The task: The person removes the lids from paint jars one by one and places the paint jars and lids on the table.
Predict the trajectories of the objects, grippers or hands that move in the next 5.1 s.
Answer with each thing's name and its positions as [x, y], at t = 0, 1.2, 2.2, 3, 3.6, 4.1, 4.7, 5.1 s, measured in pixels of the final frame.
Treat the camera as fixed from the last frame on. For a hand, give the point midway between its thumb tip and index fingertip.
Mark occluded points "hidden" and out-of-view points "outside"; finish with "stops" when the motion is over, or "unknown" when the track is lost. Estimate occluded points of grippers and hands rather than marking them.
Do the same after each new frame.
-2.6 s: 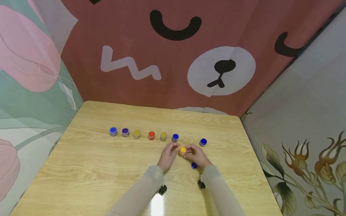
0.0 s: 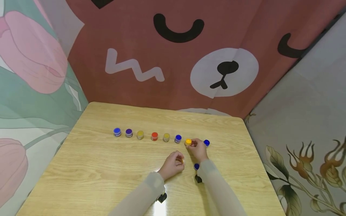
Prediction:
dark blue paint jar: [178, 139] [178, 139] [178, 139] [178, 140] [176, 148] stops
dark blue jar lid: [178, 137] [178, 137] [178, 137] [179, 138] [176, 146] stops
left hand: [185, 163] [190, 165] [181, 156] [176, 143] [174, 147] stops
right hand: [190, 144] [192, 142] [191, 146] [183, 142] [180, 149] [177, 151] stops

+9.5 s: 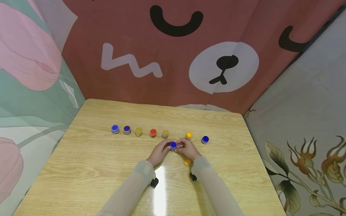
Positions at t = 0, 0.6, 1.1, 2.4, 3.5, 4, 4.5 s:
dark blue paint jar: [173, 146] [173, 146] [173, 146] [173, 146] [173, 144] [175, 139] [176, 137]
dark blue jar lid: [173, 144] [174, 144] [173, 144] [174, 144] [166, 145] [170, 153] [173, 162]
left hand: [173, 144] [174, 144] [173, 144] [175, 146] [169, 145] [172, 155] [175, 163]
right hand: [176, 148] [176, 148] [176, 148] [174, 148] [175, 146] [177, 142] [179, 140]

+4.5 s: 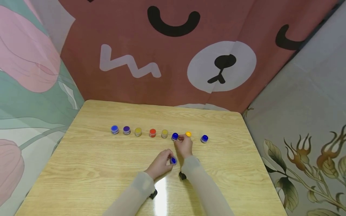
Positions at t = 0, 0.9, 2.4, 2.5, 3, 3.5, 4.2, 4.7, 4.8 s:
olive yellow paint jar: [164, 134] [164, 134] [164, 134] [164, 134] [164, 137] [164, 142] [163, 148] stops
olive yellow jar lid: [164, 132] [164, 132] [164, 132] [164, 132] [164, 135] [165, 141] [163, 146] stops
left hand: [175, 162] [178, 162] [162, 137] [162, 137] [162, 138] [162, 143] stops
right hand: [178, 139] [178, 138] [170, 139] [169, 139] [169, 139] [168, 143] [167, 149] stops

